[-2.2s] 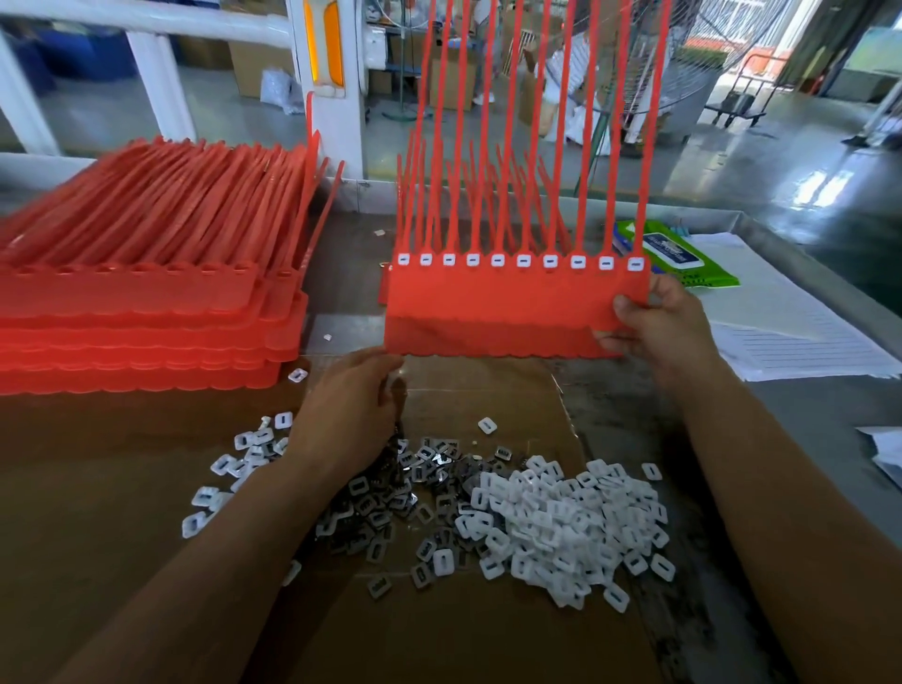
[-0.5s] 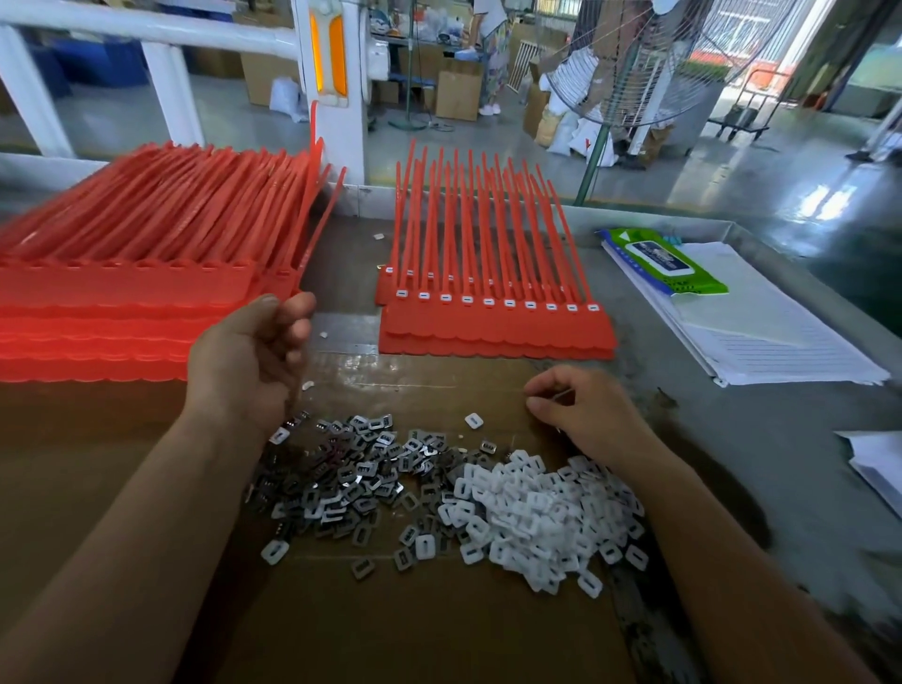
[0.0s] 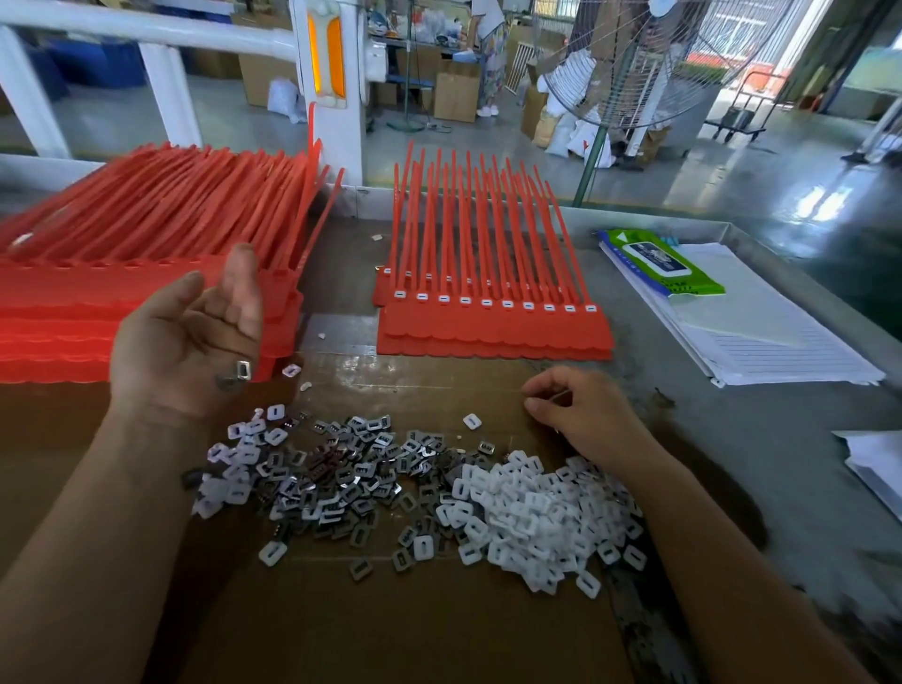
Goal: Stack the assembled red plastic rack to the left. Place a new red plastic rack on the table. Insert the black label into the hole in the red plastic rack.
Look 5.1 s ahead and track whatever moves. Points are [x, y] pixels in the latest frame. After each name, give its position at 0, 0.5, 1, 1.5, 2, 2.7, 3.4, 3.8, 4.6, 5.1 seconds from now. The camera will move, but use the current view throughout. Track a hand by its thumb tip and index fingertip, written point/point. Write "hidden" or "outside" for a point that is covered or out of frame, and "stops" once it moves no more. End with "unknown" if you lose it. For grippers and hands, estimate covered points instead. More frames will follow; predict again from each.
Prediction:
red plastic rack with open holes: [155, 240] [148, 219] [291, 263] [395, 253] [486, 299] [487, 312] stops
right hand: [520, 400]/[516, 395] [517, 401]/[516, 394] [418, 286]/[422, 310] [513, 299]/[511, 285] [583, 344]/[587, 323] [587, 363]/[599, 342] [413, 462]/[411, 449] [428, 438]/[433, 448] [419, 455]/[432, 449] [418, 436]/[430, 441]

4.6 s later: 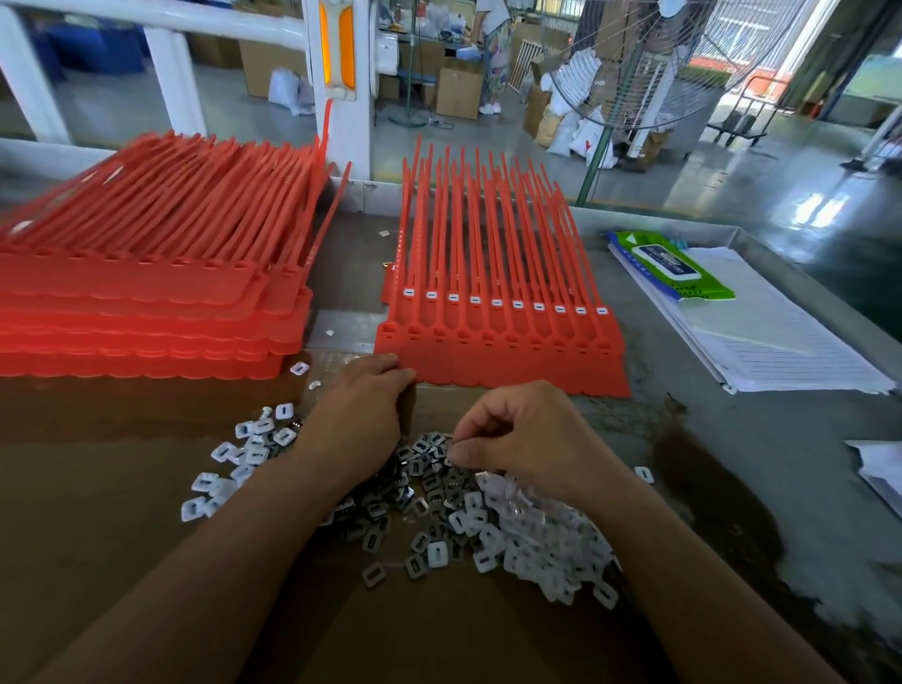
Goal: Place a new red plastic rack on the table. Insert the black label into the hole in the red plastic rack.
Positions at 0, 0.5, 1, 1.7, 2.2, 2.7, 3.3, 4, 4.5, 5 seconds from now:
small black metal label: hidden hidden [449, 455] [401, 331] [396, 332] stops
left hand: [390, 389]/[414, 351] [390, 389]/[413, 356] [390, 394]/[413, 355] [397, 393]/[424, 371] [393, 399]/[425, 378] [395, 400]/[430, 370] [402, 397]/[429, 363] stops
right hand: [436, 457]/[450, 451] [434, 438]/[447, 443] [444, 460]/[437, 448] [407, 326]/[396, 333] [397, 327]/[397, 330] [402, 322]/[396, 322] [434, 414]/[432, 417] [443, 439]/[446, 433] [442, 424]/[435, 416] [434, 460]/[431, 436]

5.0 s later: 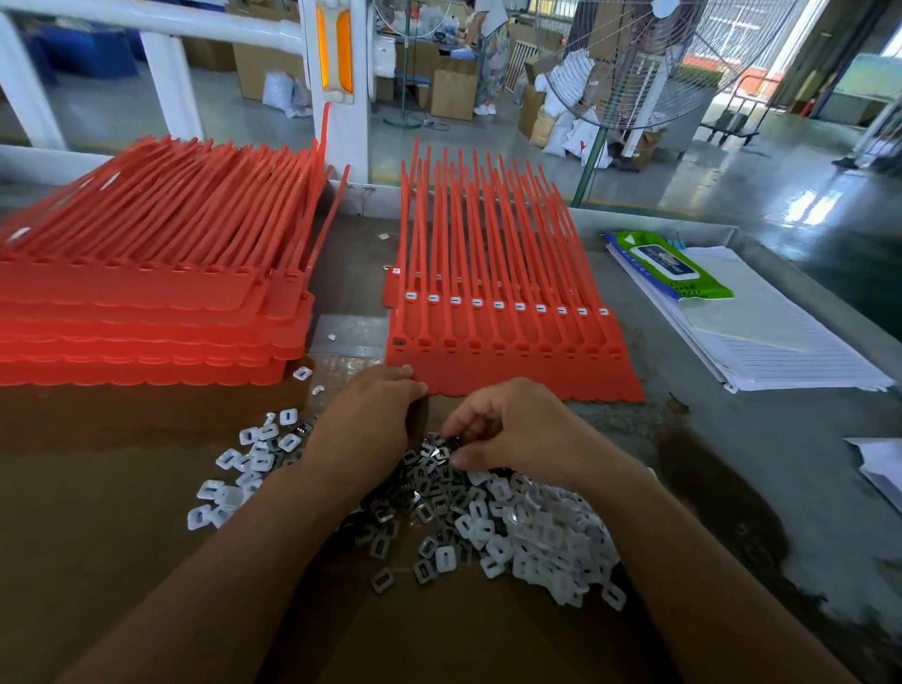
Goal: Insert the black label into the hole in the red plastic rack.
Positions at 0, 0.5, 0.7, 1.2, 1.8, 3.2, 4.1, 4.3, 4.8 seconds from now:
small black metal label: [448, 446] [454, 417] [452, 367] [424, 339] stops
small black metal label: hidden hidden hidden hidden hidden hidden [447, 440] [451, 429] [468, 380]
left hand: [401, 401]/[428, 363] [400, 400]/[429, 366] [398, 398]/[429, 369] [399, 400]/[428, 379] [400, 408]/[427, 392] [398, 395]/[429, 363] stops
right hand: [439, 464]/[437, 440] [452, 414]/[436, 415] [446, 365]/[448, 364] [433, 326]/[421, 340] [434, 331]/[432, 339] [439, 471]/[431, 460] [442, 426]/[444, 442] [445, 420]/[445, 432] [462, 383]/[453, 378]

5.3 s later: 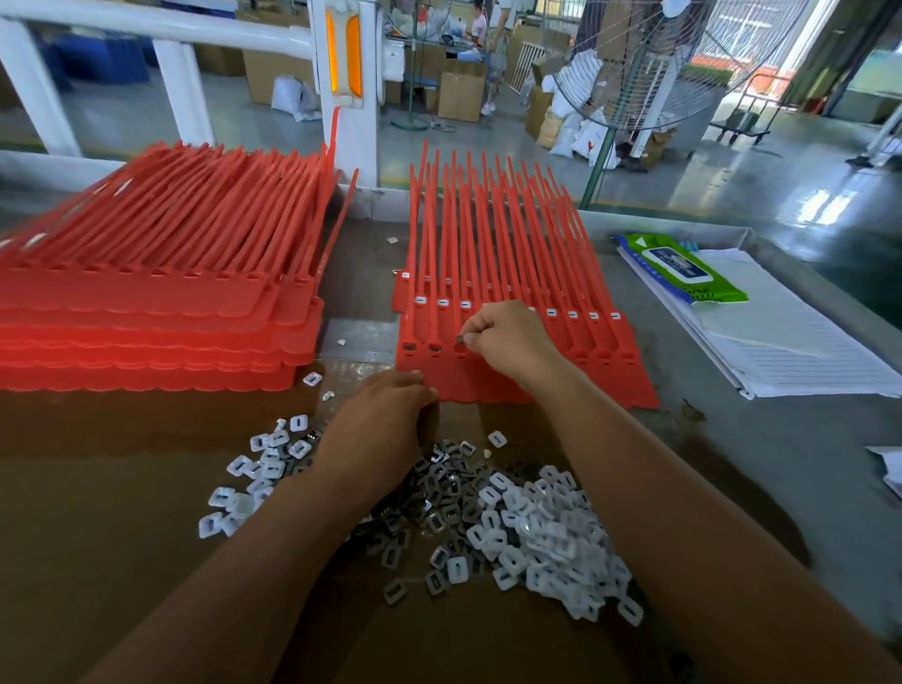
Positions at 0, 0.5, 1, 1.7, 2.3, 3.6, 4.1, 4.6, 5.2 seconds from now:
small black metal label: hidden hidden hidden hidden [454, 470] [495, 382] [483, 346] stops
right hand: [470, 329]/[456, 335] [468, 338]/[460, 347] [470, 336]/[460, 341] [452, 463]/[443, 450] [449, 471]/[453, 467] [492, 380]/[486, 379] [484, 345]/[474, 344] stops

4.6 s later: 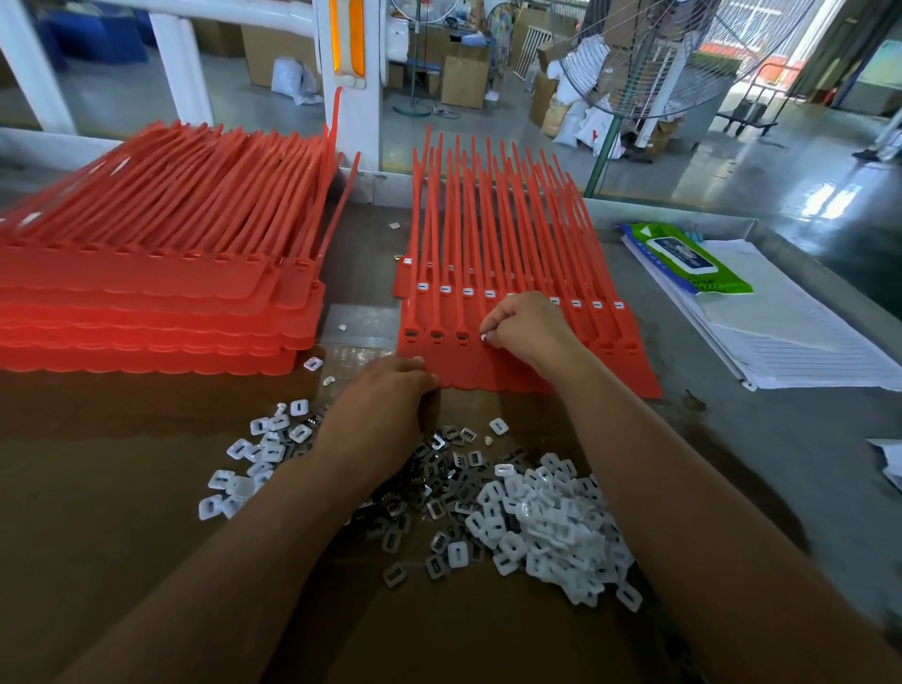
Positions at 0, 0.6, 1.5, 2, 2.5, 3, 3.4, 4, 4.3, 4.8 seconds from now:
small black metal label: hidden hidden [466, 454] [477, 426] [496, 396] [523, 347] [511, 336] stops
right hand: [489, 332]/[475, 334] [490, 332]/[481, 329] [459, 456]/[452, 445] [469, 425]/[470, 427] [485, 400]/[487, 392] [522, 344]/[512, 343] [513, 326]/[503, 329] [512, 331]/[501, 332] [512, 337]/[506, 332] [515, 330]/[504, 325]

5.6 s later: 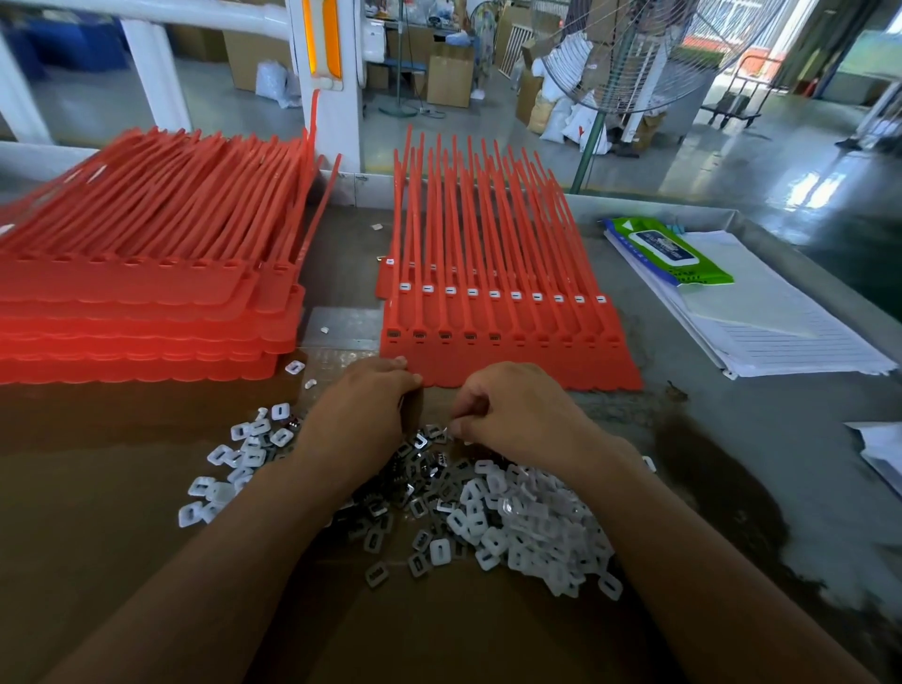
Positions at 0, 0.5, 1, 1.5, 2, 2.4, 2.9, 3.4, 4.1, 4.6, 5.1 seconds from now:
small black metal label: hidden [448, 439] [505, 373] [521, 329] stops
small black metal label: hidden hidden hidden hidden hidden hidden hidden [436, 432] [515, 372] [539, 348] [542, 333]
right hand: [438, 421]/[442, 419] [442, 426]/[445, 423] [497, 370]/[489, 366] [521, 323]/[512, 321] [521, 329]/[514, 320] [530, 347]/[508, 320] [488, 384]/[477, 363] [431, 432]/[426, 424] [512, 372]/[511, 371] [537, 356]/[532, 341] [542, 326]/[532, 320]

